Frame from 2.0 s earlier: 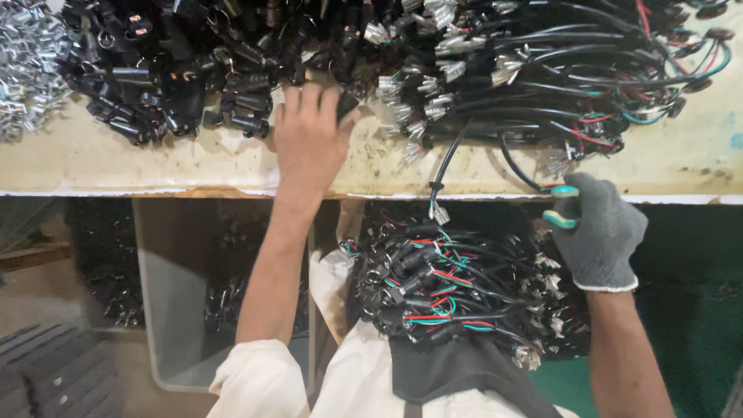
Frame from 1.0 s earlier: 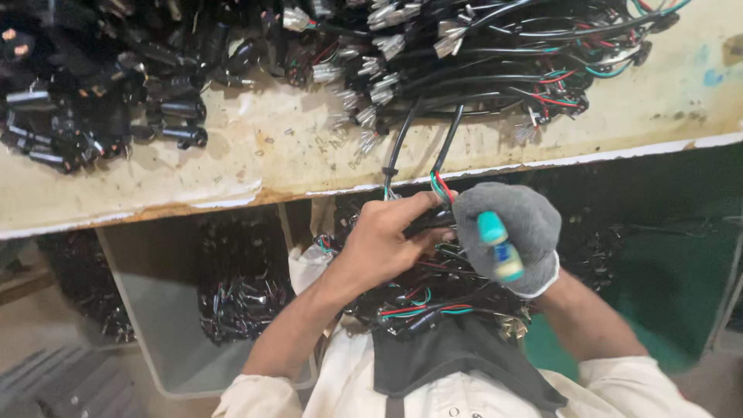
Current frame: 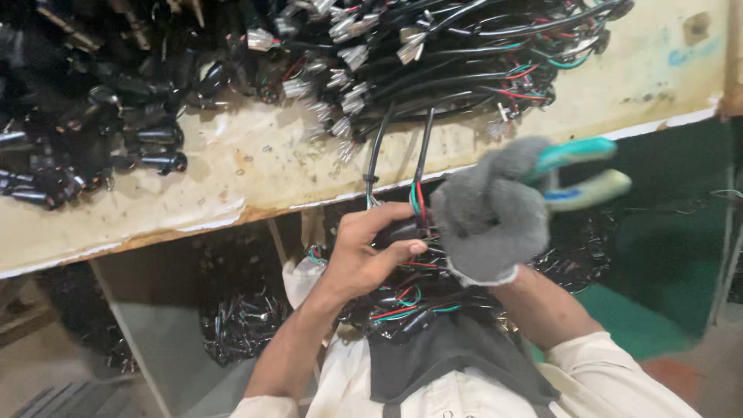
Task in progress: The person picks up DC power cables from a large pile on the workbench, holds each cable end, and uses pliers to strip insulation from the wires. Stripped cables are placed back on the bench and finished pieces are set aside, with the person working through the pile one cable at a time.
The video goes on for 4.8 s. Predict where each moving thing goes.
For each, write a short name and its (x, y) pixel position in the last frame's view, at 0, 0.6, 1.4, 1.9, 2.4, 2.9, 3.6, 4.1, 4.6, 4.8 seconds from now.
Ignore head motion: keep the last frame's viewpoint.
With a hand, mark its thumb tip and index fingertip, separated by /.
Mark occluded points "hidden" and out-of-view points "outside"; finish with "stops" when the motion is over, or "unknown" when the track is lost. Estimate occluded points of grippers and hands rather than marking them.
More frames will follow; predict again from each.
teal-handled pliers: (563, 178) (493, 84) (507, 144) (549, 169) (445, 177) (456, 214) (578, 157) (500, 117) (567, 57) (562, 142)
black cylindrical switch: hidden hidden (243, 60) (299, 212) (396, 211) (390, 214) (384, 218) (361, 229) hidden hidden
black cable with colored wires: hidden hidden hidden (450, 99) (425, 115) (406, 127) (401, 131) (386, 139) hidden hidden
left hand: (423, 248)/(423, 220) (466, 319)/(503, 258) (265, 62)/(226, 35) (292, 202)/(316, 205) (401, 227)/(416, 193) (413, 219)/(419, 194) (401, 230)/(405, 205) (424, 276)/(425, 233) (399, 300)/(399, 259) (352, 181)/(333, 147)
right hand: (473, 185)/(475, 180) (452, 103)/(455, 87) (515, 150)/(532, 136) (509, 150)/(526, 139) (466, 184)/(467, 161) (414, 219)/(413, 204) (518, 172)/(507, 193) (439, 118)/(448, 119) (579, 58)/(590, 32) (562, 111)/(568, 95)

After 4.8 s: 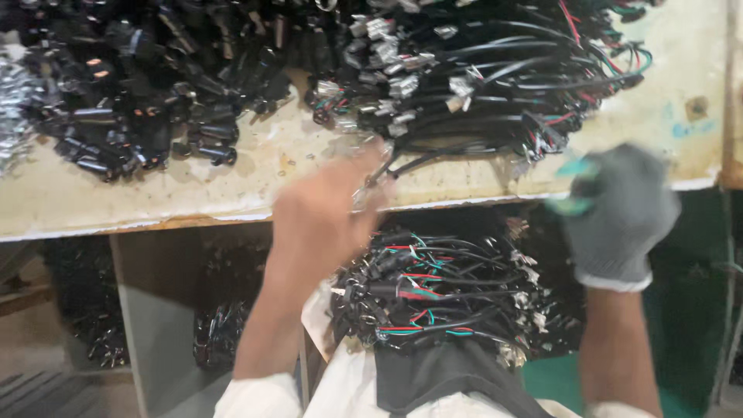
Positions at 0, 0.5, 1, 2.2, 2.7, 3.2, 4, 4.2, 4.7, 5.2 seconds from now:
teal-handled pliers: (575, 188) (548, 175) (521, 196) (591, 210) (569, 151) (588, 142) (538, 140) (528, 139) (484, 196) (491, 311)
black cylindrical switch: hidden (326, 58) (415, 211) (420, 253) hidden hidden hidden hidden hidden hidden
black cable with colored wires: hidden (512, 119) (509, 121) (466, 158) (475, 195) hidden hidden hidden hidden hidden
black cylindrical switch: hidden hidden hidden hidden hidden hidden hidden (308, 97) (386, 217) (422, 243)
black cable with colored wires: hidden hidden hidden hidden hidden hidden hidden hidden (473, 147) (447, 161)
left hand: (384, 193)/(373, 160) (329, 79)/(315, 39) (448, 244)/(437, 204) (436, 273)/(441, 235) (446, 327)/(487, 285) (428, 333)/(451, 296) (321, 90)/(291, 56) (317, 106)/(297, 79) (397, 224)/(403, 218) (424, 245)/(440, 233)
right hand: (576, 161)/(583, 147) (537, 186)/(549, 167) (527, 206)/(533, 178) (500, 211)/(501, 222) (560, 129)/(561, 98) (572, 137)/(581, 128) (683, 80)/(706, 68) (540, 142)/(557, 135) (493, 202)/(509, 175) (454, 265)/(449, 253)

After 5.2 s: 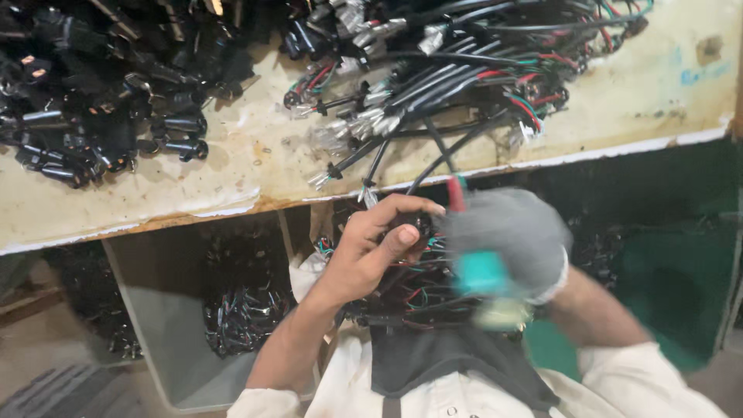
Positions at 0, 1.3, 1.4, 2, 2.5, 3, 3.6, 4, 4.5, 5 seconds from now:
teal-handled pliers: (488, 288) (492, 146) (479, 163) (461, 168) (418, 284) (608, 231) (561, 145) (446, 88) (499, 192) (481, 152)
black cylindrical switch: (409, 225) (382, 332) (380, 340) hidden hidden hidden hidden hidden hidden hidden
black cable with colored wires: (433, 134) (476, 327) (476, 327) hidden hidden hidden hidden hidden hidden hidden
black cylindrical switch: hidden hidden hidden (387, 202) (399, 221) (397, 239) (424, 235) hidden hidden hidden
black cable with colored wires: hidden (426, 98) (423, 101) (420, 108) (390, 159) (371, 159) (395, 152) hidden hidden hidden
black cylindrical switch: hidden hidden hidden hidden hidden hidden hidden hidden (259, 59) (334, 120)
left hand: (412, 227)/(429, 212) (389, 255)/(413, 225) (334, 126)/(357, 88) (392, 212)/(392, 172) (413, 227)/(425, 215) (413, 244)/(419, 222) (428, 256)/(426, 203) (412, 303)/(421, 268) (286, 80)/(279, 42) (444, 217)/(433, 212)
right hand: (448, 243)/(441, 232) (492, 148)/(512, 133) (484, 158)/(499, 143) (486, 174)/(489, 147) (444, 265)/(431, 244) (497, 219)/(500, 213) (502, 158)/(510, 148) (467, 86)/(478, 65) (496, 161)/(506, 144) (485, 150)/(494, 130)

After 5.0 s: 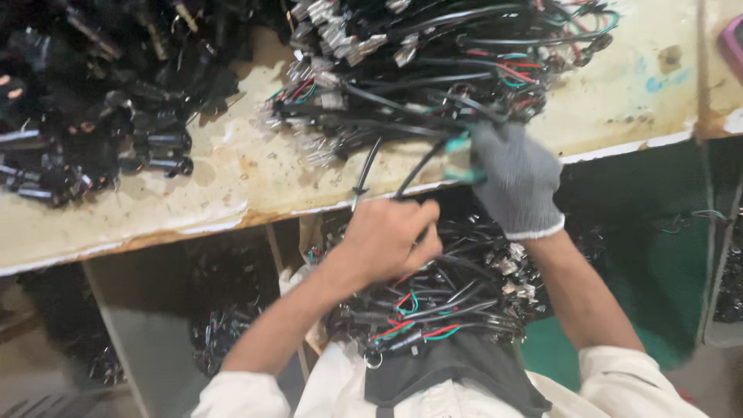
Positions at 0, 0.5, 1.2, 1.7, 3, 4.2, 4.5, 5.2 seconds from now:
teal-handled pliers: (464, 160) (457, 170) (433, 285) (596, 235) (524, 171) (453, 109) (467, 172) (521, 146)
black cylindrical switch: (320, 134) (380, 180) (387, 233) (401, 257) hidden hidden hidden hidden
black cable with colored wires: (389, 128) (394, 132) (323, 139) (357, 180) hidden hidden hidden hidden
black cable with colored wires: hidden hidden hidden hidden (425, 108) (492, 296) hidden hidden
left hand: (432, 225)/(421, 220) (395, 189)/(383, 154) (409, 234)/(417, 209) (421, 266)/(422, 230) (417, 244)/(418, 210) (408, 295)/(431, 250) (271, 57)/(242, 11) (416, 237)/(423, 203)
right hand: (468, 158)/(476, 139) (461, 170)/(474, 154) (423, 249)/(405, 239) (485, 223)/(478, 199) (471, 177)/(486, 134) (430, 115)/(425, 85) (487, 178)/(468, 145) (466, 176)/(475, 162)

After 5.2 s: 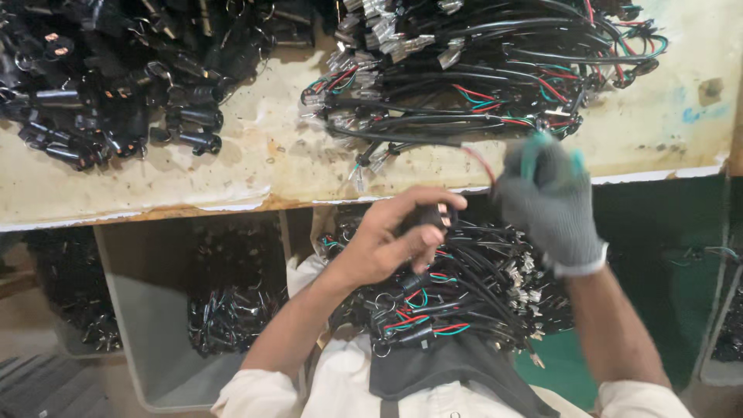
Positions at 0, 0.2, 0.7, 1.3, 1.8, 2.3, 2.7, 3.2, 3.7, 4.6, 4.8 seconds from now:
teal-handled pliers: (551, 163) (453, 281) (499, 221) (500, 140) (469, 196) (469, 188) (440, 304) (627, 306) (474, 106) (507, 138) (525, 206)
black cylindrical switch: (430, 218) (418, 236) (426, 230) hidden hidden hidden hidden hidden hidden hidden hidden
black cable with colored wires: (412, 139) (405, 170) (375, 143) hidden hidden hidden hidden hidden hidden hidden hidden
black cylindrical switch: hidden hidden hidden hidden hidden (388, 208) (412, 233) (417, 263) hidden hidden hidden
black cable with colored wires: hidden hidden hidden hidden (398, 128) (394, 170) (388, 148) (357, 230) hidden hidden hidden
black cylindrical switch: hidden hidden hidden hidden hidden hidden hidden hidden hidden (403, 221) (400, 236)
black cable with colored wires: hidden hidden hidden hidden hidden hidden hidden hidden hidden (432, 118) (423, 134)
left hand: (437, 241)/(446, 208) (437, 249)/(442, 214) (440, 247)/(441, 212) (418, 278)/(444, 230) (310, 53)/(314, 2) (384, 213)/(397, 179) (430, 245)/(439, 221) (438, 277)/(443, 245) (389, 274)/(392, 238) (442, 236)/(421, 211) (418, 248)/(422, 212)
right hand: (491, 186)/(502, 173) (464, 254)/(461, 231) (461, 223)/(469, 215) (499, 142)/(505, 117) (475, 193)/(465, 165) (479, 199)/(481, 175) (446, 256)/(439, 243) (495, 253)/(494, 241) (489, 125)/(499, 98) (478, 166)/(478, 154) (452, 220)/(453, 196)

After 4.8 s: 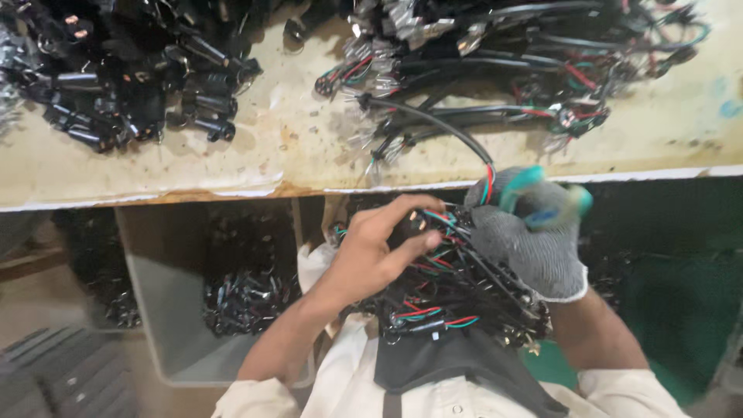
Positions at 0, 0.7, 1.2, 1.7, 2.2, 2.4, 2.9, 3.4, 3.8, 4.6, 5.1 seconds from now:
teal-handled pliers: (542, 201) (499, 193) (474, 185) (429, 200) (478, 209) (569, 191) (557, 210) (567, 149) (533, 124) (484, 162) (503, 229)
black cylindrical switch: (411, 228) (427, 220) (437, 191) (345, 174) (390, 222) (398, 225) (411, 229) hidden hidden hidden hidden
black cable with colored wires: (439, 123) (377, 179) (378, 183) (379, 187) (380, 192) (407, 153) (366, 201) (369, 226) (470, 292) (470, 292) hidden
black cylindrical switch: hidden hidden hidden hidden hidden hidden hidden hidden hidden (398, 212) (419, 228)
left hand: (429, 240)/(435, 203) (441, 230)/(437, 205) (445, 204)/(444, 170) (363, 170)/(363, 147) (404, 227)/(414, 206) (414, 231)/(426, 203) (428, 232)/(436, 204) (432, 272)/(444, 200) (359, 149)/(355, 123) (421, 220)/(416, 219) (441, 230)/(450, 206)
right hand: (465, 213)/(467, 188) (460, 216)/(460, 208) (475, 175)/(478, 145) (458, 198)/(444, 165) (440, 190)/(440, 172) (461, 212)/(454, 185) (477, 215)/(479, 201) (456, 203)/(467, 165) (545, 142)/(553, 119) (506, 167)/(507, 147) (451, 233)/(456, 229)

